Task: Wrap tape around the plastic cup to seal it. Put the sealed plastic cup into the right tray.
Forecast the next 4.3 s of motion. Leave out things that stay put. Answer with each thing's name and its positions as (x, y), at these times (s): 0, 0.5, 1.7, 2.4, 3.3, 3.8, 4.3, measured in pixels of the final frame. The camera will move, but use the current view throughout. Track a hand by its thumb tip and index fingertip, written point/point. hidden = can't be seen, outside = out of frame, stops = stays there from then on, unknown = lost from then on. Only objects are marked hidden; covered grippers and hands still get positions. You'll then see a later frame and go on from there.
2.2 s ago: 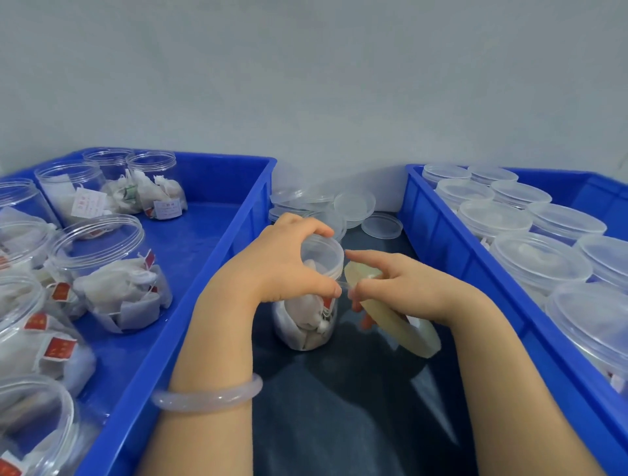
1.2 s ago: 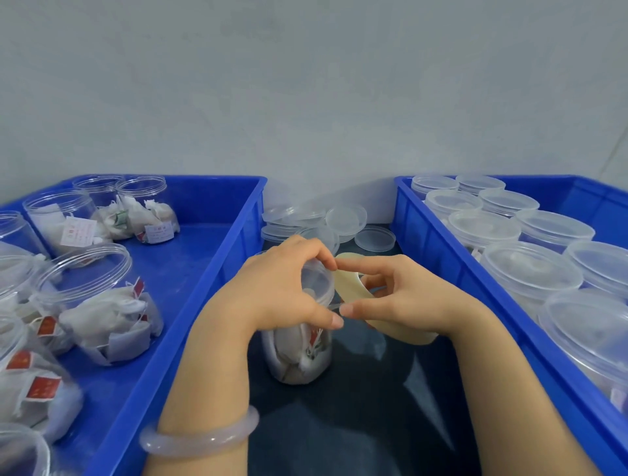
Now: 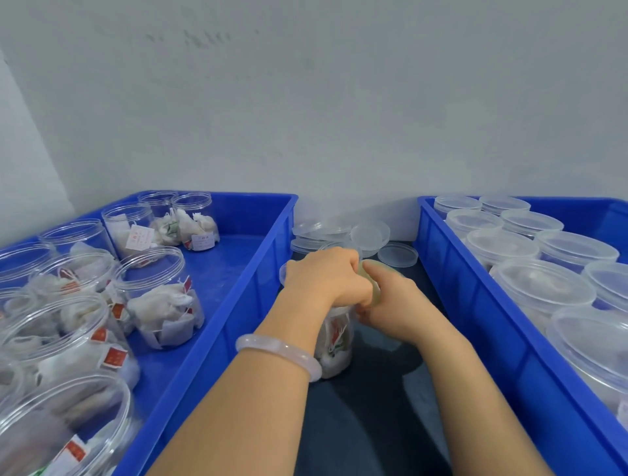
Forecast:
clear lidded plastic cup of tea bags: (332, 334) (342, 322) (321, 300) (324, 299) (335, 301) (332, 305) (343, 312)
roll of clear yellowish tape: (371, 288) (427, 312) (408, 348) stops
left hand: (360, 302)/(353, 283) (357, 289)/(356, 276) (295, 252)/(300, 245) (295, 255)/(303, 245) (306, 255)/(320, 248) (308, 243)/(333, 248) (311, 261)/(334, 269)
right hand: (357, 310)/(358, 288) (378, 309)/(374, 282) (340, 291)/(343, 267) (348, 288)/(345, 277) (359, 232)/(347, 237) (351, 253)/(347, 240) (372, 261)/(353, 262)

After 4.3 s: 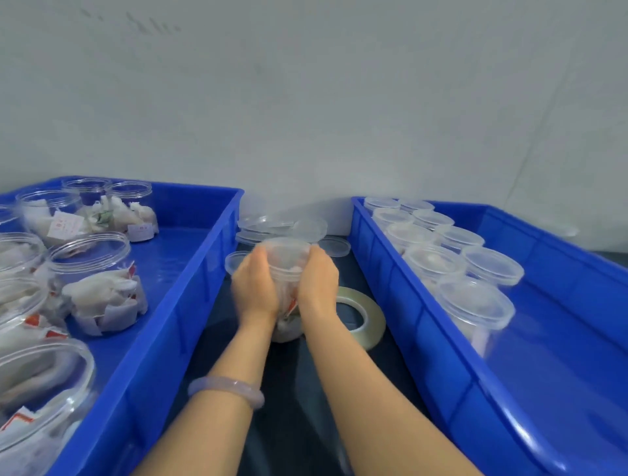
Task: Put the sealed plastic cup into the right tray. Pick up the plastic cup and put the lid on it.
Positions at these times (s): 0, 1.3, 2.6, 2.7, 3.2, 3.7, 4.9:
clear plastic cup of tea bags: (99, 285) (99, 285) (267, 294) (268, 291) (266, 289) (266, 295) (270, 299)
translucent round plastic lid: (276, 240) (276, 240) (276, 240) (276, 240) (293, 249) (258, 255) (259, 258)
left hand: (260, 243)/(279, 251) (358, 203)/(358, 190) (227, 254)/(252, 256) (226, 255)/(253, 254) (223, 258)/(252, 251) (233, 258)/(255, 260) (226, 262)/(249, 275)
right hand: (311, 244)/(295, 246) (364, 206)/(351, 189) (291, 274)/(278, 269) (267, 275)/(263, 264) (294, 233)/(287, 239) (227, 276)/(243, 230) (233, 265)/(239, 240)

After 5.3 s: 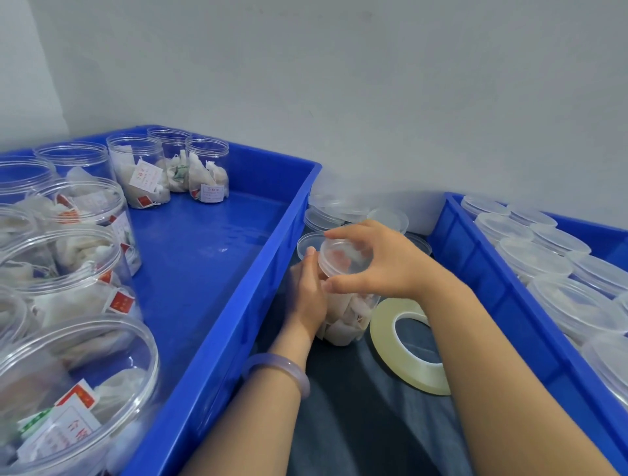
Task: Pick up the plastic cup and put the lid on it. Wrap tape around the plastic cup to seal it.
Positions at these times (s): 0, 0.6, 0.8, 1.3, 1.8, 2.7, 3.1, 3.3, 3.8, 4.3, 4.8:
roll of clear yellowish tape: (420, 343) (420, 343) (420, 343) (420, 343) (420, 343) (428, 323) (435, 307) (422, 303) (421, 307) (414, 316) (410, 312)
clear plastic cup of tea bags: (345, 299) (345, 306) (348, 297) (353, 301) (354, 302) (382, 272) stops
translucent round plastic lid: (346, 257) (347, 264) (349, 247) (355, 259) (354, 256) (385, 243) stops
left hand: (310, 244)/(337, 268) (322, 251)/(345, 265) (317, 251)/(343, 273) (314, 254)/(333, 271) (324, 249)/(344, 274) (378, 309)/(384, 301) (407, 349)/(408, 273) (393, 315)/(396, 289) (403, 311)/(401, 282) (397, 318)/(395, 276) (402, 325)/(395, 278)
right hand: (318, 284)/(316, 231) (333, 299)/(308, 249) (320, 257)/(337, 219) (325, 270)/(351, 226) (319, 261)/(337, 228) (385, 325)/(390, 315) (425, 318)/(413, 287) (398, 328)/(400, 277) (416, 305)/(398, 295) (413, 324)/(393, 311) (410, 320)/(397, 318)

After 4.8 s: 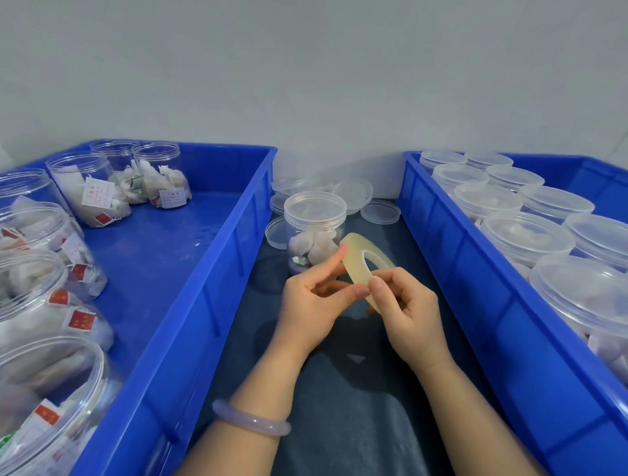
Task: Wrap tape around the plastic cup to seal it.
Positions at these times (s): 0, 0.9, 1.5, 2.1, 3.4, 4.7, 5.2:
roll of clear yellowish tape: (371, 273) (396, 259) (378, 258) (367, 269) (393, 265) stops
left hand: (365, 287)/(352, 243) (384, 302)/(385, 286) (367, 286)/(365, 273) (339, 251)/(357, 251) (391, 310)/(391, 274) (388, 305)/(394, 273) (389, 300)/(392, 270)
right hand: (367, 279)/(359, 281) (389, 288)/(368, 247) (372, 288)/(372, 242) (358, 319)/(339, 266) (391, 282)/(366, 258) (387, 288)/(364, 259) (387, 281)/(367, 244)

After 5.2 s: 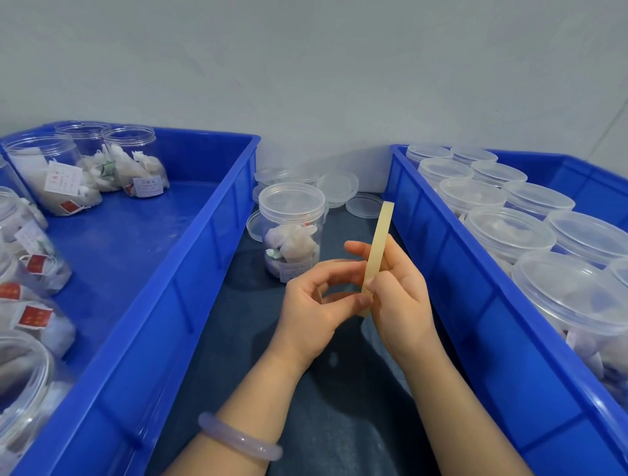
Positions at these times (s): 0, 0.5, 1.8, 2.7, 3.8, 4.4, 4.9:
roll of clear yellowish tape: (377, 258) (373, 258) (361, 259) (362, 263) (355, 268) (357, 271) (356, 273)
left hand: (371, 296)/(374, 265) (370, 297)/(372, 264) (355, 288)/(352, 286) (325, 269)/(327, 261) (329, 273)/(328, 267) (329, 281)/(332, 274) (330, 283)/(332, 279)
right hand: (369, 276)/(349, 238) (376, 279)/(357, 234) (370, 259)/(355, 227) (329, 299)/(348, 239) (333, 297)/(343, 247) stops

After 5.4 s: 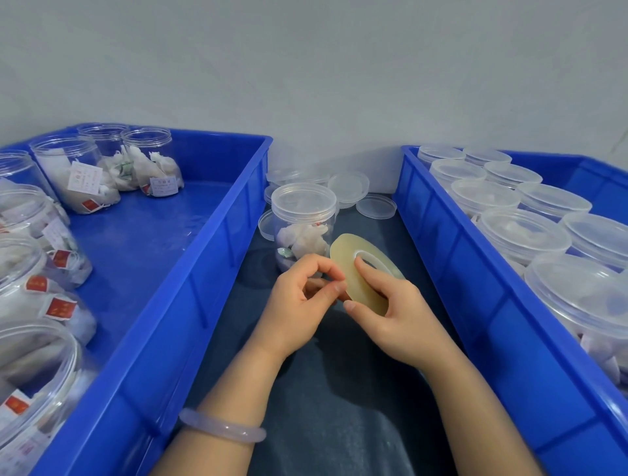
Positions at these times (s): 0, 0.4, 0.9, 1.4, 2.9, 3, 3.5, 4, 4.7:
roll of clear yellowish tape: (367, 274) (371, 273) (373, 281) (372, 271) (364, 274) (365, 273) (371, 270) (367, 266) (378, 265)
left hand: (342, 282)/(344, 279) (339, 281)/(346, 268) (336, 276)/(335, 281) (348, 279)/(348, 249) (341, 275)/(342, 271) (339, 273)/(339, 262) (329, 267)/(335, 269) (344, 276)/(342, 271) (326, 276)/(337, 279)
right hand: (342, 296)/(354, 247) (345, 294)/(354, 251) (339, 299)/(347, 259) (352, 288)/(359, 246) (347, 292)/(354, 250) (346, 294)/(353, 254) (356, 281)/(353, 273) (349, 281)/(350, 248) (337, 301)/(344, 249)

